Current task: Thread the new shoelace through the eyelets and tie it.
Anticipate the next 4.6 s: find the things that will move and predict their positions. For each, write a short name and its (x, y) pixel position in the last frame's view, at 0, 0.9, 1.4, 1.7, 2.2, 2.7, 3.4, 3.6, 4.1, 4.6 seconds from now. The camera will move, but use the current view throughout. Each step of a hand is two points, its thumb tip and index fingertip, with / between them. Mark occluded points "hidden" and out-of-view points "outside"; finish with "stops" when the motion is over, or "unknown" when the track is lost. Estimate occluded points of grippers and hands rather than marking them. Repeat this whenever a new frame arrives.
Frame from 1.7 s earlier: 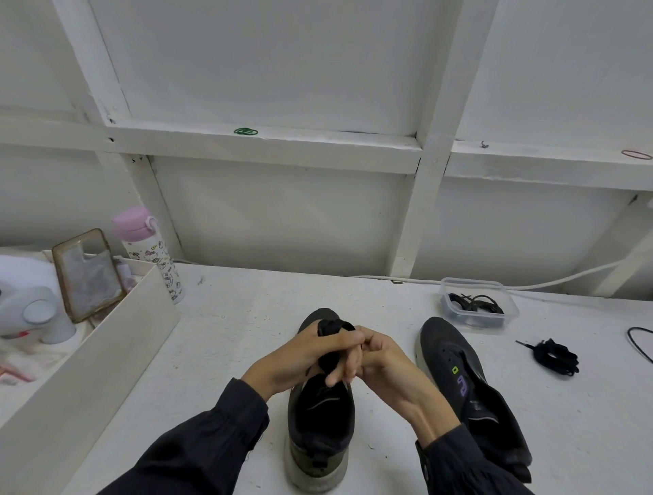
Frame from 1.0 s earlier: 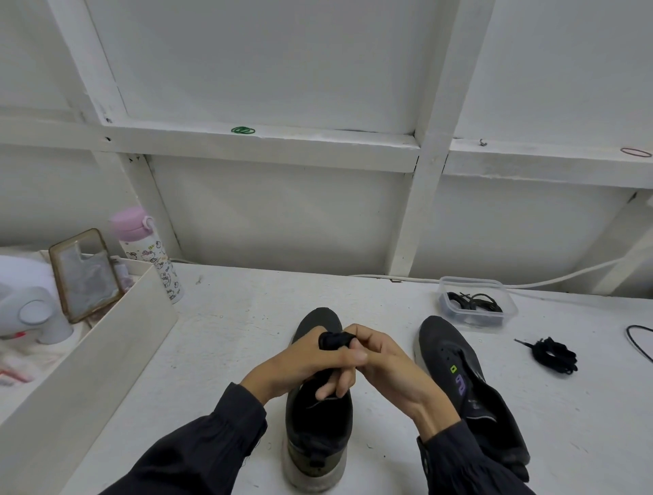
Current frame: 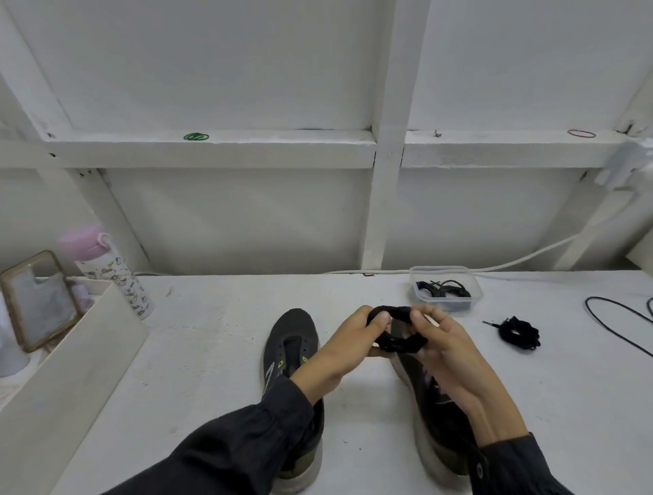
coiled black shoelace: (397, 329) (480, 338) (481, 332) stops
dark brown round shoelace: (430, 289) (430, 289) (430, 289) (430, 289) (430, 289) (439, 288) (439, 289) (421, 274) (317, 298) (322, 304)
dark brown round shoelace: (455, 289) (455, 289) (455, 289) (455, 289) (455, 289) (445, 289) (448, 289) (449, 275) (362, 301) (358, 317)
black sneaker with purple marks: (437, 403) (437, 403) (437, 403) (435, 386) (419, 389) (416, 366) stops
left hand: (385, 311)/(391, 322) (464, 326)/(458, 333) (466, 304)/(461, 305) (424, 346)/(405, 328) (413, 358)/(393, 337) (426, 277)/(425, 278) (419, 280)/(423, 283) (416, 259)/(413, 260) (309, 288)/(308, 288) (324, 290)/(315, 275)
right hand: (404, 313)/(405, 310) (488, 338)/(494, 334) (496, 331)/(497, 316) (453, 352)/(446, 339) (450, 355)/(442, 343) (461, 275)/(455, 277) (462, 279)/(460, 278) (458, 261)/(448, 260) (372, 298)/(371, 290) (364, 311)/(365, 298)

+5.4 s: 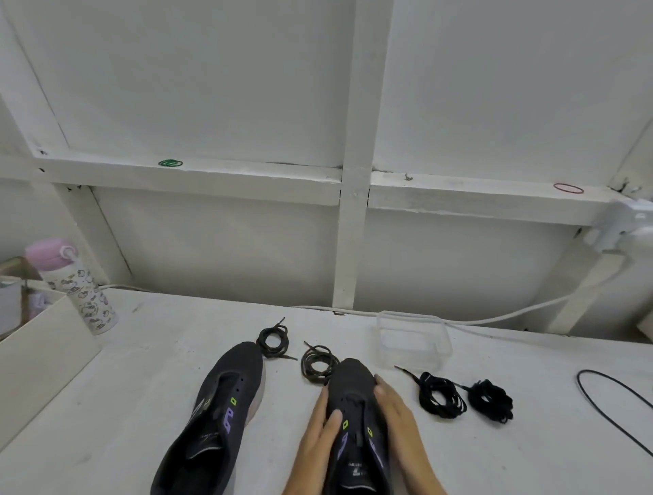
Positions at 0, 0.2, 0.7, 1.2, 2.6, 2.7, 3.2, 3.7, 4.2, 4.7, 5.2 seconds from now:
dark brown round shoelace: (319, 363) (319, 363) (322, 363) (356, 377) (423, 437) (423, 428) (423, 395) (445, 401) (399, 363) (392, 361) (370, 363)
black sneaker with purple marks: (356, 439) (356, 452) (358, 473) stops
left hand: (350, 415)/(342, 386) (360, 450)/(344, 400) (320, 374)/(320, 357) (350, 380)/(360, 371) (319, 373)/(287, 349) (341, 372)/(325, 337) (421, 419)/(414, 386) (391, 393)/(399, 387) (323, 321)/(328, 324) (305, 304)/(307, 310) (236, 297)/(248, 309)
right hand: (365, 389)/(366, 375) (367, 416)/(375, 390) (389, 419)/(388, 396) (373, 379)/(363, 357) (457, 390)/(446, 392) (442, 382)/(430, 384) (472, 349)/(455, 351) (509, 362)/(496, 339) (477, 398)/(470, 406) (489, 419)/(501, 426) (498, 431)/(502, 422)

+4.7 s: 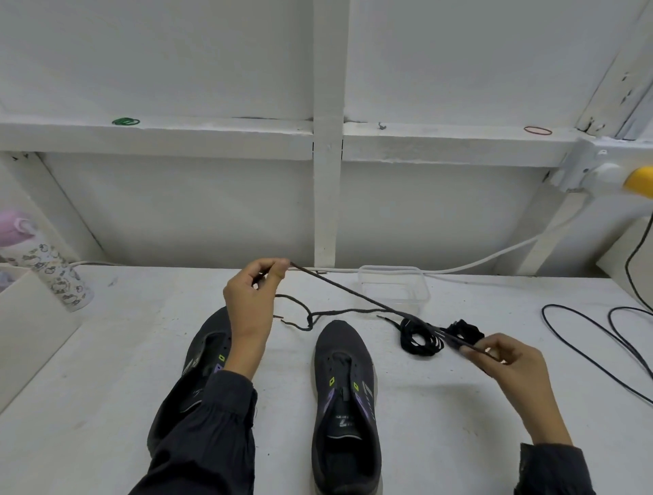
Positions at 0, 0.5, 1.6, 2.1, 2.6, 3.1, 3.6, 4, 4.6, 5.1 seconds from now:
dark brown round shoelace: (372, 305) (352, 310) (320, 309) (350, 318) (344, 248) (337, 264) (331, 269) (321, 274) stops
left hand: (284, 258)/(287, 264) (213, 257)/(227, 268) (289, 311)/(293, 297) (316, 316)/(330, 301) (298, 218)/(306, 212) (278, 279)/(294, 270) (315, 346)/(326, 344) (335, 362)/(339, 361) (350, 364)/(353, 359) (351, 362)/(352, 359)
right hand: (463, 350)/(474, 355) (471, 361)/(475, 352) (362, 322)/(361, 320) (350, 273)/(351, 277) (369, 185)/(368, 186) (382, 257)/(381, 250) (382, 341)/(372, 344) (372, 367)/(368, 365) (366, 365)/(365, 370) (358, 361)/(360, 368)

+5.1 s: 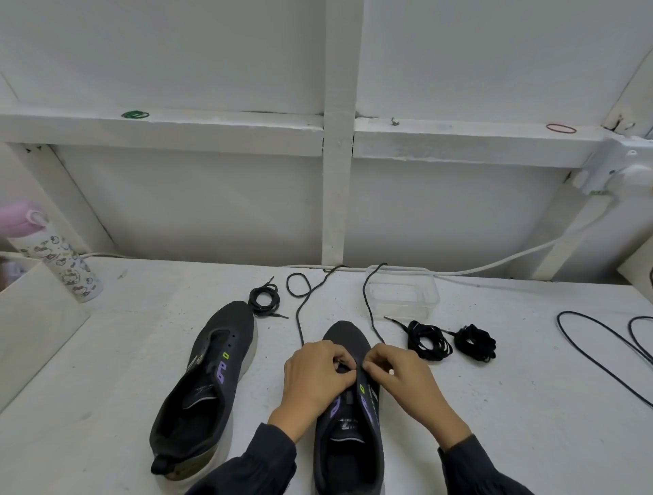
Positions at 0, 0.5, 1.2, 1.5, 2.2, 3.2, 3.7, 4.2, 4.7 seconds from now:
left hand: (356, 364)/(357, 361) (359, 365)/(354, 365) (355, 367)/(349, 369) (341, 340)/(337, 349) (311, 339)/(322, 349) (323, 360)/(325, 364) (325, 360)/(326, 364) (321, 357)/(323, 358) (328, 368)/(327, 367)
right hand: (363, 364)/(365, 371) (358, 371)/(361, 366) (366, 374)/(365, 359) (361, 372)/(344, 339) (349, 359)/(340, 354) (338, 366)/(337, 364) stops

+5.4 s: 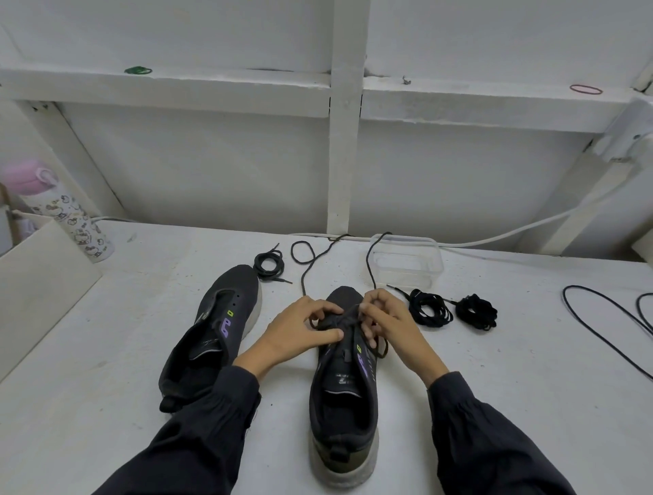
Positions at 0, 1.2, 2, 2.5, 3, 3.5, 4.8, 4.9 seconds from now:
dark brown round shoelace: (332, 244) (331, 245) (359, 279) (353, 280) (342, 260) (339, 275) (335, 270) (336, 269)
left hand: (345, 334)/(346, 313) (366, 321)/(361, 311) (361, 310)/(362, 311) (365, 317)/(362, 313) (362, 313)/(363, 315) stops
right hand: (361, 305)/(362, 311) (348, 307)/(348, 304) (362, 264)/(371, 272) (344, 283)/(351, 288) (351, 224)/(348, 218) (331, 290)/(341, 302) (361, 267)/(357, 252) (374, 262)/(372, 250)

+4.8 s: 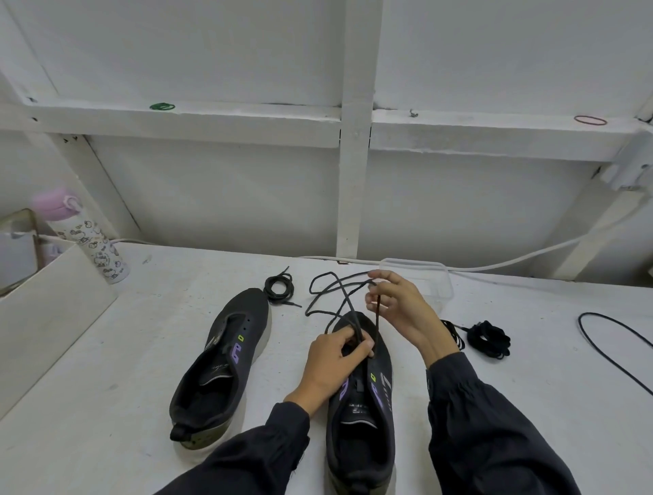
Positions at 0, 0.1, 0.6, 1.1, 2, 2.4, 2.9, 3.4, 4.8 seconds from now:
dark brown round shoelace: (345, 295) (346, 295) (341, 296) (338, 299) (356, 290) (368, 260) (367, 253) (372, 285) (392, 351)
left hand: (371, 339)/(373, 342) (372, 339)/(374, 341) (374, 334)/(376, 344) (381, 344)/(378, 342) (381, 349)/(369, 313) (384, 354)/(373, 321) (382, 353)/(362, 339) (347, 304)/(346, 284) (297, 343)/(306, 342)
right hand: (370, 293)/(366, 277) (383, 288)/(381, 276) (356, 323)/(357, 319) (354, 320)/(355, 316) (360, 291)/(359, 295) (373, 233)/(373, 235) (373, 216)/(374, 218) (398, 284)/(393, 262) (434, 374)/(427, 370)

